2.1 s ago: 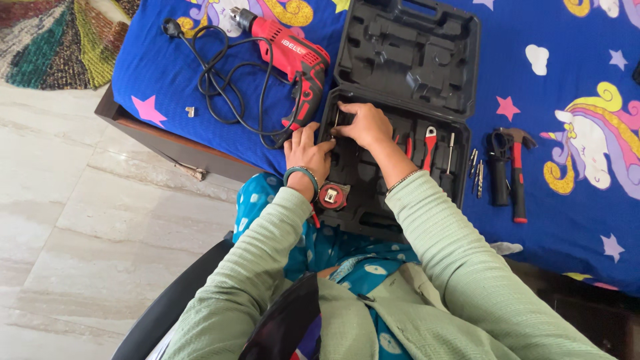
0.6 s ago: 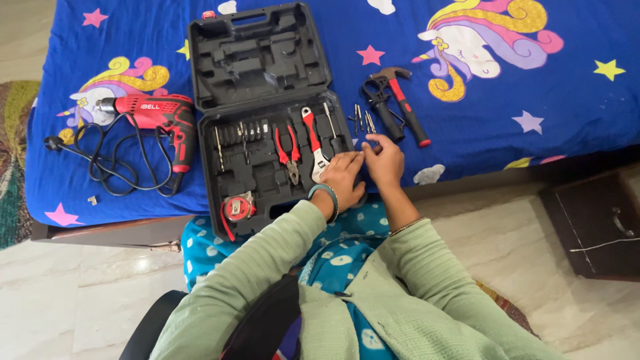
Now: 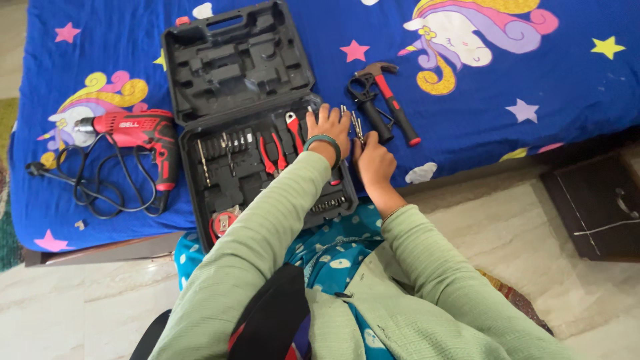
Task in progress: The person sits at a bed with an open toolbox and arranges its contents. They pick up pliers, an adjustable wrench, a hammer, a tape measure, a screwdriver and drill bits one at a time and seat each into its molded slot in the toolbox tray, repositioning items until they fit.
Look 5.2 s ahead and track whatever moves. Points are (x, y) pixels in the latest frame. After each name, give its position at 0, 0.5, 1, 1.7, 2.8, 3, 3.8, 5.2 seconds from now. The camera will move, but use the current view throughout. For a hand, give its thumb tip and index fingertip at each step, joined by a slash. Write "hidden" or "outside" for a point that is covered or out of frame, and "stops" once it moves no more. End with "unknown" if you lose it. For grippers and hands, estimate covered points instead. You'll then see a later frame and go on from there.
short dark drill bits: (346, 113) (351, 119) (351, 123) (310, 162) (234, 136) (229, 141) (231, 140) (223, 149)
left hand: (347, 137)/(347, 113) (345, 140)/(349, 133) (344, 121)/(344, 119) (294, 180)/(295, 174) (201, 193)/(195, 179) (217, 187)/(209, 170) (219, 190)/(215, 170) (218, 192)/(207, 171)
right hand: (357, 138)/(367, 143) (361, 137)/(369, 143) (358, 140)/(369, 144) (322, 154)/(314, 150) (228, 138)/(228, 139) (224, 143)/(228, 147) (222, 142)/(223, 133) (222, 155)/(217, 145)

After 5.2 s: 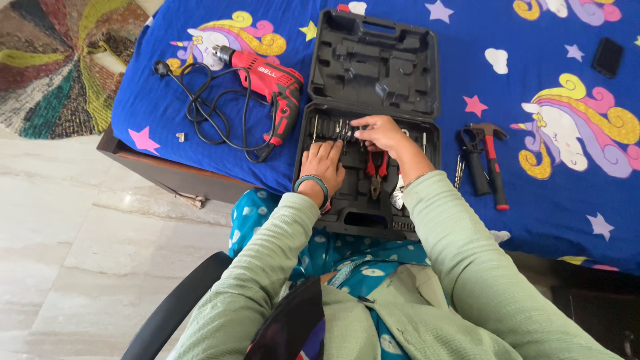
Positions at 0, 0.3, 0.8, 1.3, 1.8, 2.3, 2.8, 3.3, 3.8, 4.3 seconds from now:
left hand: (341, 164)/(340, 141) (341, 165)/(340, 146) (339, 167)/(346, 145) (342, 166)/(341, 149) (343, 171)/(353, 147) (345, 174)/(349, 151) (344, 177)/(349, 157) (344, 175)/(349, 156) (343, 176)/(350, 153) (344, 175)/(351, 150)
right hand: (355, 134)/(351, 123) (365, 129)/(368, 121) (350, 129)/(356, 124) (351, 142)/(355, 122) (355, 148)/(353, 128) (354, 153)/(356, 134) (353, 153)/(354, 139) (354, 146)/(350, 132) (353, 147)/(355, 124) (355, 150)/(361, 143)

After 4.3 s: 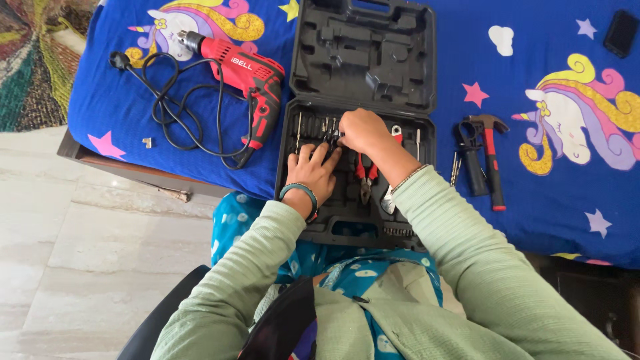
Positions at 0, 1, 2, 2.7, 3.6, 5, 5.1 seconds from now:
thin metal drill bit: (453, 169) (453, 169) (453, 169) (453, 169) (451, 165) (344, 176) (340, 175)
silver twist drill bit: (456, 171) (456, 171) (456, 171) (456, 171) (455, 168) (341, 170) (337, 169)
slim silver drill bit: hidden hidden hidden hidden (451, 166) (338, 168) (335, 167)
left hand: (331, 176)/(338, 148) (333, 177)/(338, 148) (338, 179)/(347, 151) (438, 186)/(441, 168) (388, 183)/(387, 178) (341, 181)/(353, 168) (337, 180)/(348, 167)
right hand: (342, 145)/(349, 137) (342, 137)/(342, 127) (361, 170)/(358, 152) (444, 182)/(454, 179) (451, 182)/(455, 181) (355, 192)/(349, 201) (353, 192)/(347, 203)

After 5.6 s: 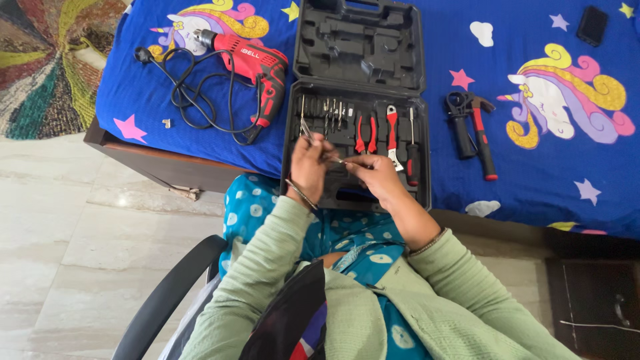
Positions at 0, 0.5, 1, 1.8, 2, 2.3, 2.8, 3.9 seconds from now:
thin metal drill bit: (338, 160) (321, 109) (305, 107) (308, 107) stops
silver twist drill bit: (306, 131) (284, 107) (293, 100) (305, 104) (315, 103) (327, 104) (323, 100) (320, 98)
slim silver drill bit: (303, 131) (283, 110) (294, 106) (302, 110) (310, 111) (302, 108) (315, 111) hidden
left hand: (317, 141)/(320, 138) (292, 117)/(294, 113) (298, 122)/(294, 108) (298, 118)/(300, 104) (305, 118)/(308, 105) (299, 120)/(300, 104) (309, 125)/(310, 107) (312, 133)/(321, 120)
right hand: (348, 167)/(345, 165) (325, 116)/(320, 108) (313, 126)/(308, 110) (317, 108)/(311, 103) (323, 103)/(321, 105) (335, 93)/(334, 97) (324, 94)/(326, 95) (316, 114)/(318, 87)

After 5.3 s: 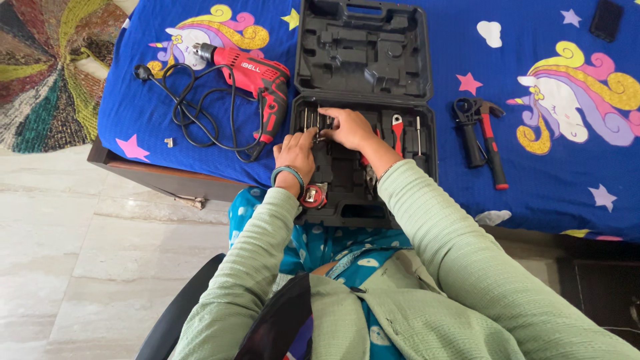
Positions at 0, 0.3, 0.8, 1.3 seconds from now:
slim silver drill bit: (319, 139) (306, 125) stops
left hand: (307, 148)/(314, 129) (295, 135)/(294, 115) stops
right hand: (323, 137)/(321, 111) (334, 115)/(329, 109) (328, 113)/(327, 112) (322, 108)/(327, 107)

